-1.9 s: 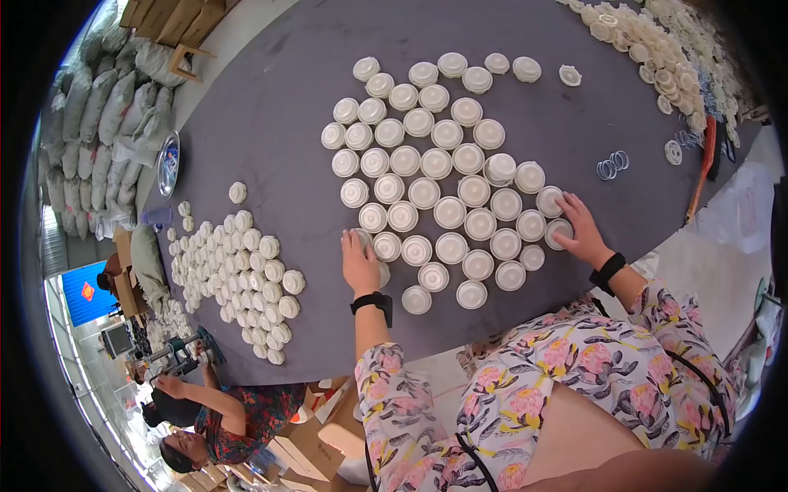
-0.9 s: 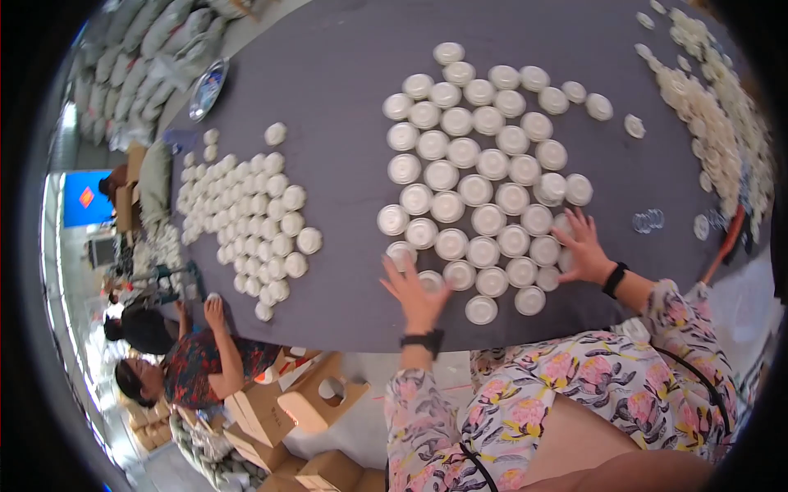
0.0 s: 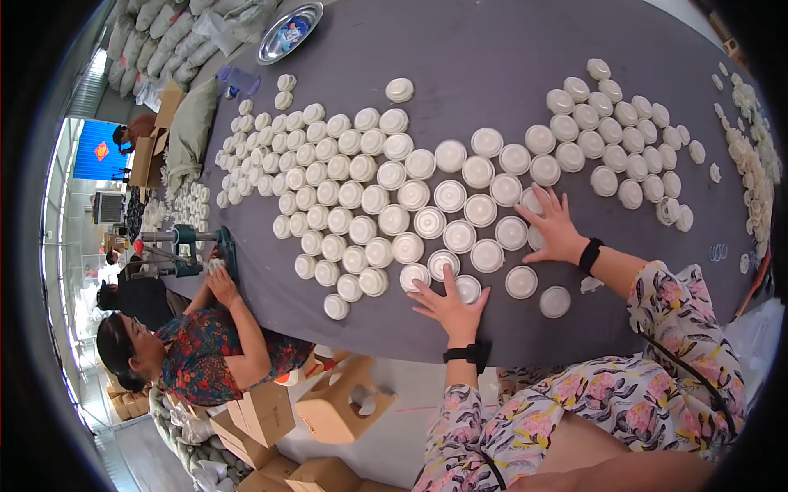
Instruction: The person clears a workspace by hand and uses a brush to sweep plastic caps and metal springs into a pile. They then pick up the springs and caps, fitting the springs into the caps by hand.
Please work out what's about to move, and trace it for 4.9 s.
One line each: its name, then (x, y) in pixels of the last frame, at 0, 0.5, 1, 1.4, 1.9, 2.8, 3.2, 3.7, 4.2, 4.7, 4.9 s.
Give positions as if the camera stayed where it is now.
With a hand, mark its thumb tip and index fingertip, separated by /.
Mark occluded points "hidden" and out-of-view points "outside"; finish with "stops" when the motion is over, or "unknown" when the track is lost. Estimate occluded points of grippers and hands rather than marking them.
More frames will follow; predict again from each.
batch of round white assembled caps: (468, 221) (339, 205) (334, 185) (380, 178) (298, 124) (348, 166) (362, 151) (367, 185) (339, 193) (346, 197) (337, 205)
left hand: (487, 292)/(444, 266) (406, 265)/(363, 246) (372, 263)/(335, 252) (450, 223)/(432, 188) (509, 90)/(510, 55) (364, 167)/(373, 133) (529, 243)/(568, 194) (519, 259)/(536, 227) (511, 196)/(516, 157) (522, 258)/(535, 222) (519, 259)/(530, 225)
right hand: (529, 261)/(518, 206) (434, 232)/(411, 182) (400, 212)/(388, 158) (629, 200)/(652, 181) (628, 120)/(646, 109) (407, 162)/(419, 129) (643, 194)/(661, 170) (534, 214)/(547, 184) (564, 251)/(580, 221) (594, 315)/(612, 292) unknown

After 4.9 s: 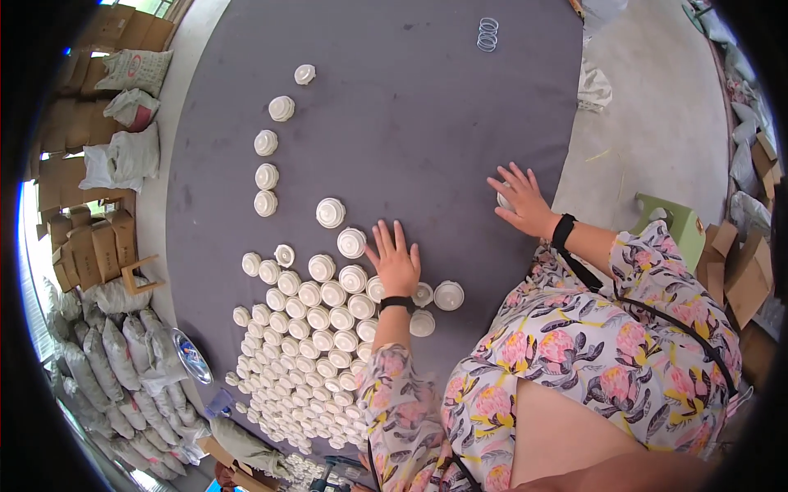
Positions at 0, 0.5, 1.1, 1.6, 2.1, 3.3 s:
batch of round white assembled caps: (314, 338) (317, 344) (317, 344) (317, 344) (314, 349) (302, 368)
left hand: (415, 249)/(394, 224) (449, 304)/(423, 277) (415, 295)/(408, 291) (477, 270)/(450, 251) (424, 312)/(398, 305) (391, 382)/(362, 377)

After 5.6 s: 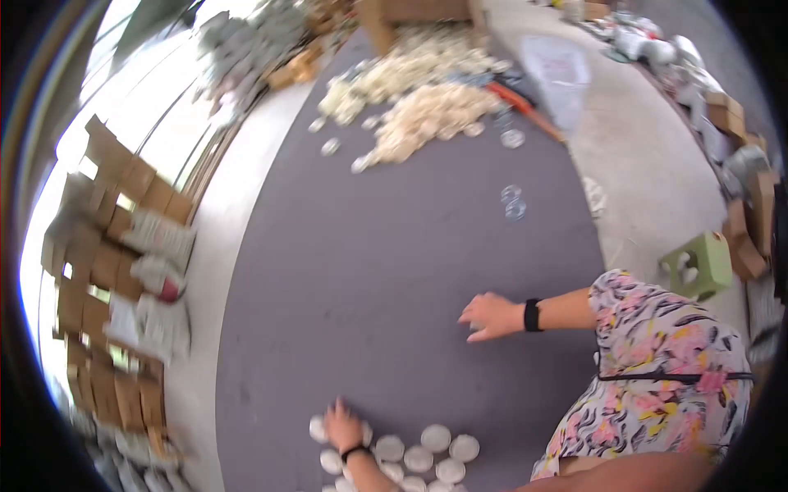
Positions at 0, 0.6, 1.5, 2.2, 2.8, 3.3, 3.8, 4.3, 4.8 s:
orange hand brush with black bristles: (515, 101) (515, 101) (512, 106) (508, 88) (448, 155) (428, 248) (448, 125) (463, 57) (417, 119)
heap of cream plastic caps: (425, 117) (425, 117) (425, 117) (437, 122) (420, 217) (425, 330) (429, 373) stops
bunch of metal springs: hidden (472, 69) (472, 69) (470, 73) (415, 113) (441, 106) (441, 106) (441, 106) (441, 118)
left hand: (354, 413)/(340, 399) (512, 333)/(475, 296) (509, 237)/(474, 205) (432, 89)/(412, 84) (400, 164)/(386, 154) (384, 289)/(366, 274) (397, 303)/(376, 300) (297, 257)/(277, 258) (355, 190)/(335, 180)
right hand: (473, 324)/(468, 313) (553, 286)/(541, 249) (553, 134)/(551, 120) (539, 90)/(542, 90) (507, 146)/(503, 147) (502, 232)/(498, 232) (520, 112)/(513, 112) (502, 57)/(499, 58) (470, 88)/(467, 90)

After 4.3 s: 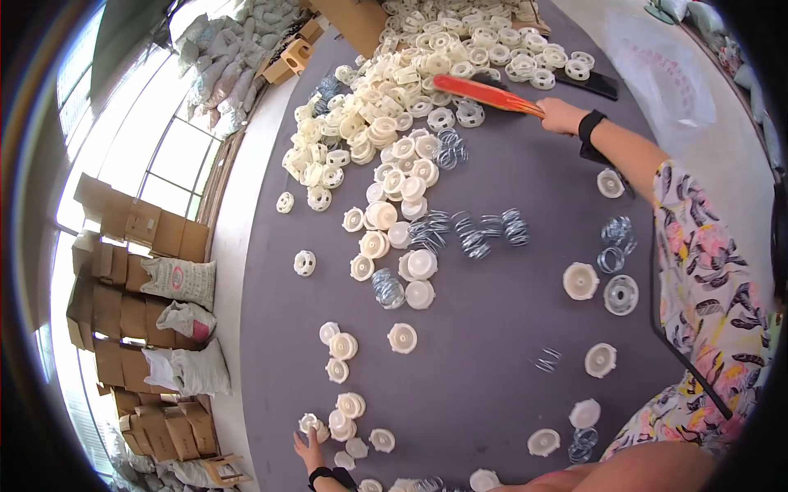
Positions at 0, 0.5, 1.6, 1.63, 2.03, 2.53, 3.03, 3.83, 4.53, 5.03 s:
orange hand brush with black bristles: (483, 93) (409, 237) (314, 230) (307, 242) (345, 396) (367, 233) (412, 125) (580, 175) (560, 359) (528, 443)
heap of cream plastic caps: (456, 460) (456, 460) (456, 460) (456, 460) (464, 464) (445, 475) (445, 475) (445, 475) (445, 475) (413, 479)
bunch of metal springs: (470, 231) (455, 265) (490, 413) (490, 413) (490, 413) (490, 413) (490, 413) (490, 413) (486, 406) (458, 455)
left hand: (315, 430)/(297, 427) (355, 379)/(331, 359) (336, 405)/(309, 390) (333, 407)/(308, 392) (315, 407)/(329, 400) (365, 444)/(348, 430) (363, 446)/(345, 432) (349, 460)/(330, 451) (540, 444)/(527, 434) (498, 481)/(484, 472)
right hand: (550, 122)/(546, 121) (500, 215)/(495, 217) (358, 219)/(359, 215) (353, 228)/(356, 224) (417, 344)/(407, 345) (438, 216)/(432, 214) (486, 151)/(481, 146) (645, 213)/(626, 193) (602, 360)/(600, 353) (575, 428)/(573, 420)

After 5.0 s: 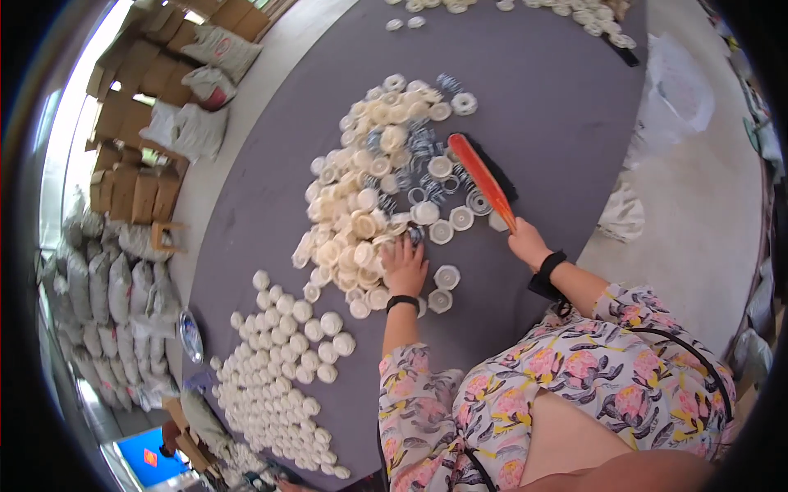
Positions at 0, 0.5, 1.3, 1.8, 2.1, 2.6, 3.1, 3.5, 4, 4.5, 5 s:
orange hand brush with black bristles: (483, 176) (514, 180) (589, 87) (541, 127) (530, 134) (506, 146) (511, 138) (526, 122) (522, 105) (497, 99) (536, 34)
black smartphone: (623, 52) (623, 52) (623, 52) (623, 52) (620, 42) (636, 14) (632, 20) stops
heap of cream plastic caps: (359, 221) (368, 140) stops
left hand: (427, 262)/(420, 242) (494, 296)/(491, 272) (557, 193)/(546, 176) (559, 155)/(541, 141) (554, 157)/(538, 149) (537, 159)/(517, 167) (539, 145)/(527, 157) (550, 131)/(539, 139) (543, 118)/(530, 131) (516, 103)/(508, 111) (529, 75)/(517, 78)
right hand: (514, 232)/(514, 227) (542, 241)/(542, 237) (613, 142)/(613, 137) (609, 84)/(616, 73) (616, 65)/(631, 57) (631, 27)/(638, 44) (615, 35)/(628, 38) (584, 43)/(591, 28) (587, 144)/(569, 124) (576, 84)/(568, 68) (575, 54)/(567, 51)

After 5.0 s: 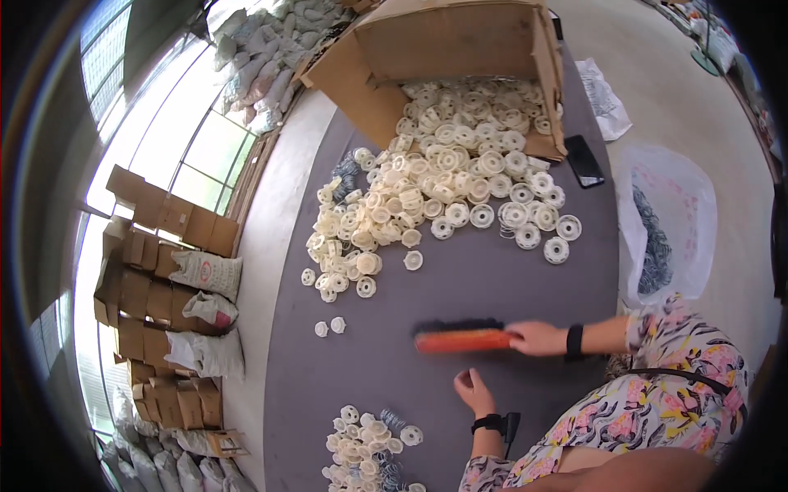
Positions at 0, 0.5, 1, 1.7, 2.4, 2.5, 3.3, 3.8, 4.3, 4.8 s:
orange hand brush with black bristles: (462, 337) (349, 137) (348, 137) (345, 148) (346, 213) (352, 229) (300, 240) (343, 333) (416, 117) (442, 169)
bunch of metal springs: (346, 176) (346, 176) (346, 176) (346, 176) (363, 231) (371, 246) (370, 254) (370, 254) (370, 254) (361, 254)
heap of perforated white plastic caps: (412, 191) (412, 191) (412, 191) (412, 191) (411, 254) (424, 266) (440, 316) (440, 316) (440, 316) (453, 228)
left hand: (473, 368)/(463, 370) (477, 388)/(451, 383) (459, 380)/(433, 375) (341, 339)/(318, 331) (359, 274)/(342, 256) (370, 293)/(355, 273) (302, 318)/(291, 323) (360, 372)/(344, 366) (401, 362)/(371, 347) (417, 245)/(392, 229)
right hand: (512, 343)/(504, 332) (405, 154)/(407, 150) (374, 140)/(370, 138) (376, 140)/(364, 136) (382, 182)/(366, 187) (390, 191)/(372, 198) (329, 222)/(319, 223) (374, 297)/(367, 302) (451, 126)/(452, 120) (493, 184)/(489, 177)

